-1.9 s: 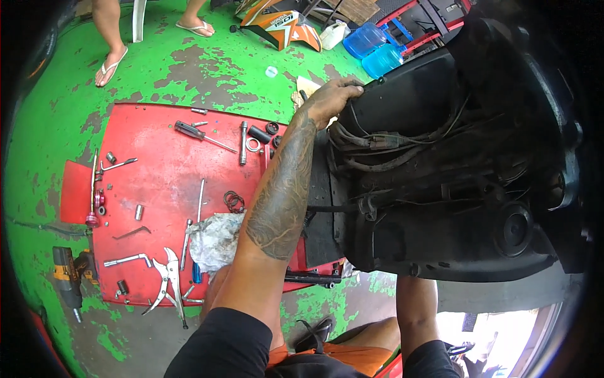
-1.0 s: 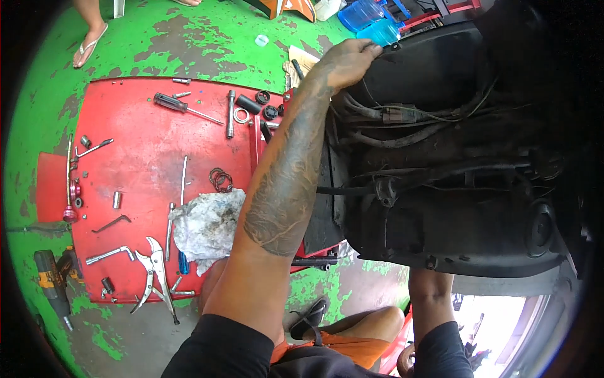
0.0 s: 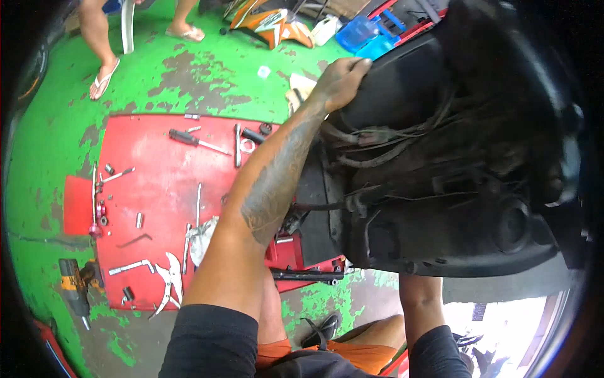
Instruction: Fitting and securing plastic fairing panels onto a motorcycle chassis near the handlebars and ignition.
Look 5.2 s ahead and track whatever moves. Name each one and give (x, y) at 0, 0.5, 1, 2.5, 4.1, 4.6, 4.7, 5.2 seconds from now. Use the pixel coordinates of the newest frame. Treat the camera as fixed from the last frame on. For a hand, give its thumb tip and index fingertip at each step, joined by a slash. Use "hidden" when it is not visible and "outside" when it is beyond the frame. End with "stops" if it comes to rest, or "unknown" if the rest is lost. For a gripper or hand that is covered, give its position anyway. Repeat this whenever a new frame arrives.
black plastic inner fairing panel: (439, 170) (436, 171) (392, 110) hidden hidden hidden hidden hidden
left hand: (368, 60)/(365, 76) (349, 62)/(349, 67) (303, 44)/(296, 45) unknown
right hand: (446, 238)/(428, 221) (426, 157)/(406, 144) (429, 129)/(406, 115) unknown

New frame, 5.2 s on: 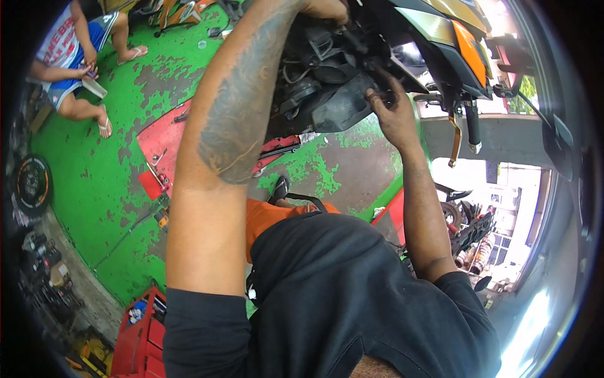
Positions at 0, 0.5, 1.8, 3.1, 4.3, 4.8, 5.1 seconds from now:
black plastic inner fairing panel: (342, 100) (332, 100) (313, 97) (332, 100) (322, 93) (317, 109) (317, 109)
blue wiring connector: hidden hidden hidden hidden (372, 59) (360, 35) (362, 46)
left hand: (336, 23)/(340, 21) (335, 23)/(332, 9) (323, 37)/(325, 19) (257, 130)/(252, 120) (374, 68)/(371, 54) (370, 45)/(362, 35) (363, 55)/(362, 42)
right hand: (370, 92)/(377, 68) (362, 95)/(371, 71) (359, 95)/(364, 70) (376, 100)/(385, 97) (368, 97)/(376, 93) (368, 105)/(376, 101) (334, 95)/(342, 81)

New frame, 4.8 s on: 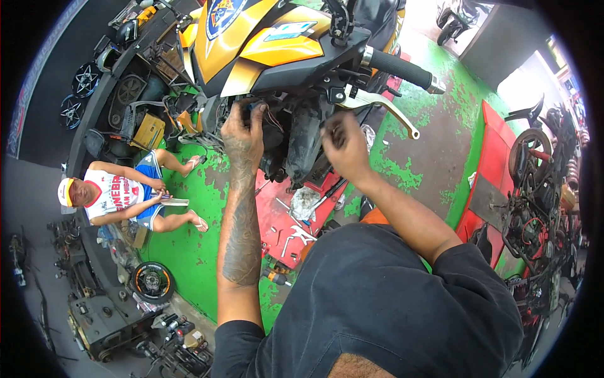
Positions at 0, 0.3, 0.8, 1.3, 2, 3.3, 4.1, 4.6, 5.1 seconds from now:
black plastic inner fairing panel: (305, 134) (305, 134) (305, 134) (305, 134) (312, 157) (328, 129) (325, 123) stops
blue wiring connector: (253, 107) (266, 107) (267, 117) (269, 115) (276, 103) hidden hidden hidden hidden
left hand: (264, 106)/(256, 103) (271, 113)/(264, 104) (270, 119)/(265, 110) (276, 118)/(267, 111) (282, 105)/(267, 99) (275, 102)/(267, 99) (273, 100)/(266, 99) (278, 99)/(271, 99) (277, 97)/(266, 94)
right hand: (318, 135)/(324, 124) (292, 147)/(291, 132) (290, 132)/(291, 121) (294, 142)/(295, 130) (295, 135)/(294, 117) (320, 90)/(312, 77) (321, 88)/(307, 80) stops

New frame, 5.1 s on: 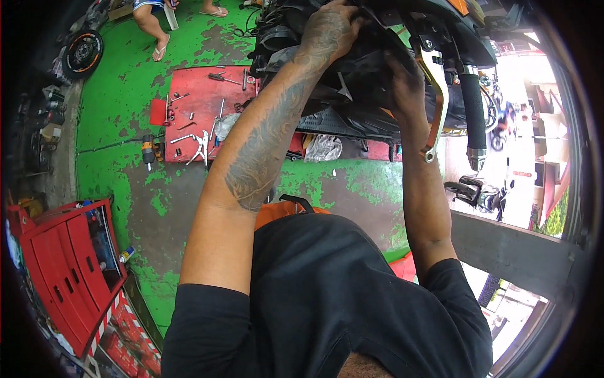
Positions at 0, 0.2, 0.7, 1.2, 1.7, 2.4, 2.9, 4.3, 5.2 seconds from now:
black plastic inner fairing panel: (361, 69) (360, 68) (361, 70) (361, 70) (362, 69) (359, 71) (331, 63) (296, 58) (296, 58)
left hand: (358, 17)/(355, 8) (360, 19)/(357, 12) (360, 19)/(359, 12) (359, 23)/(356, 15) (361, 24)/(356, 16) (362, 20)/(357, 7) (313, 10)/outside (238, 95)/(233, 78) (213, 138)/(208, 140)
right hand: (386, 56)/(384, 46) (386, 55)/(383, 44) (384, 58)/(381, 47) (386, 55)/(382, 42) (386, 54)/(384, 43) (382, 53)/(378, 48) (384, 60)/(382, 48) (363, 180)/(362, 171) (435, 149)/(467, 123)

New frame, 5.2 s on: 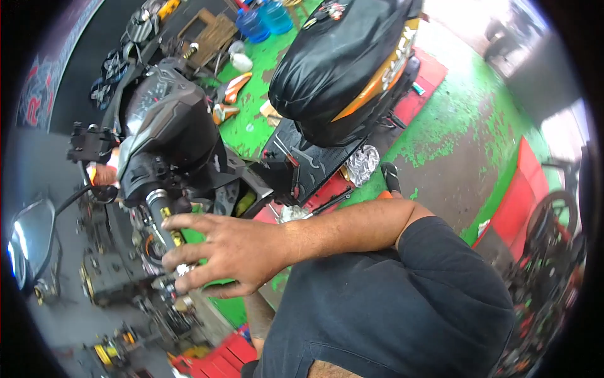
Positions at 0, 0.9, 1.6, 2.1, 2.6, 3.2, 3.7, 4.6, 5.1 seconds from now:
black plastic inner fairing panel: (236, 184) (236, 184) (239, 187) (236, 178) (235, 171) stops
left hand: (266, 252)/(267, 254) (262, 224)/(258, 241) (268, 220)/(264, 252) (274, 223)/(268, 250) (268, 215)/(263, 234) (312, 166)/(311, 170) (271, 171)/(267, 172) (278, 170)/(274, 171) (278, 137)/(269, 135)
right hand: (212, 292)/(191, 285) (293, 172)/(284, 165) (278, 187)/(271, 167) (248, 168)/(245, 156) (261, 175)/(256, 166) (227, 69)/(229, 69) (230, 63)/(230, 67) (231, 66)/(233, 69) (240, 83)/(239, 84)

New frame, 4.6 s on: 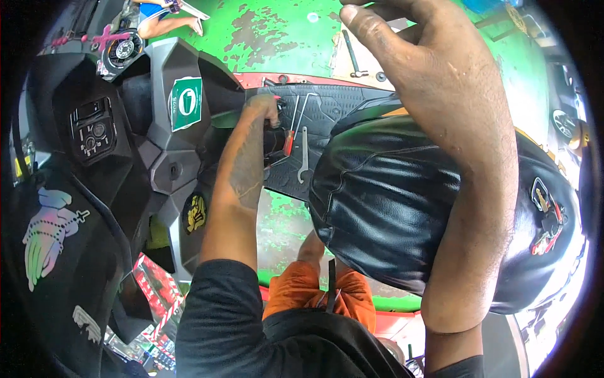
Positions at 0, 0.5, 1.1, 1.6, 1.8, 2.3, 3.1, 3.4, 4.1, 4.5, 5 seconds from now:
small round black cap: hidden (285, 141) (266, 111) (304, 37) (308, 26) (300, 25) (185, 202) (185, 202) (186, 199) (183, 211) (186, 160)
long silver hex key: (302, 112) (302, 112) (302, 112) (302, 112) (302, 112) (303, 108) (216, 284) (220, 305) (221, 290) (228, 302) (236, 229)
left hand: (269, 125)/(265, 119) (290, 149)/(283, 133) (263, 125)/(249, 101) (287, 110)/(282, 109) (288, 106)/(285, 108) (305, 116)/(299, 113) (237, 264)/(247, 262) (228, 260)/(250, 259) (228, 247)/(251, 248) (228, 254)/(249, 249) (227, 195)/(236, 189)
right hand: (368, 13)/(366, 9) (328, 59)/(328, 41) (288, 118)/(273, 87) (312, 36)/(313, 21) (318, 27)/(315, 10) (310, 29)/(301, 9) (193, 201)/(175, 185) (195, 204)/(176, 187) (195, 198)/(177, 189) (189, 218)/(178, 201) (193, 171)/(191, 157)

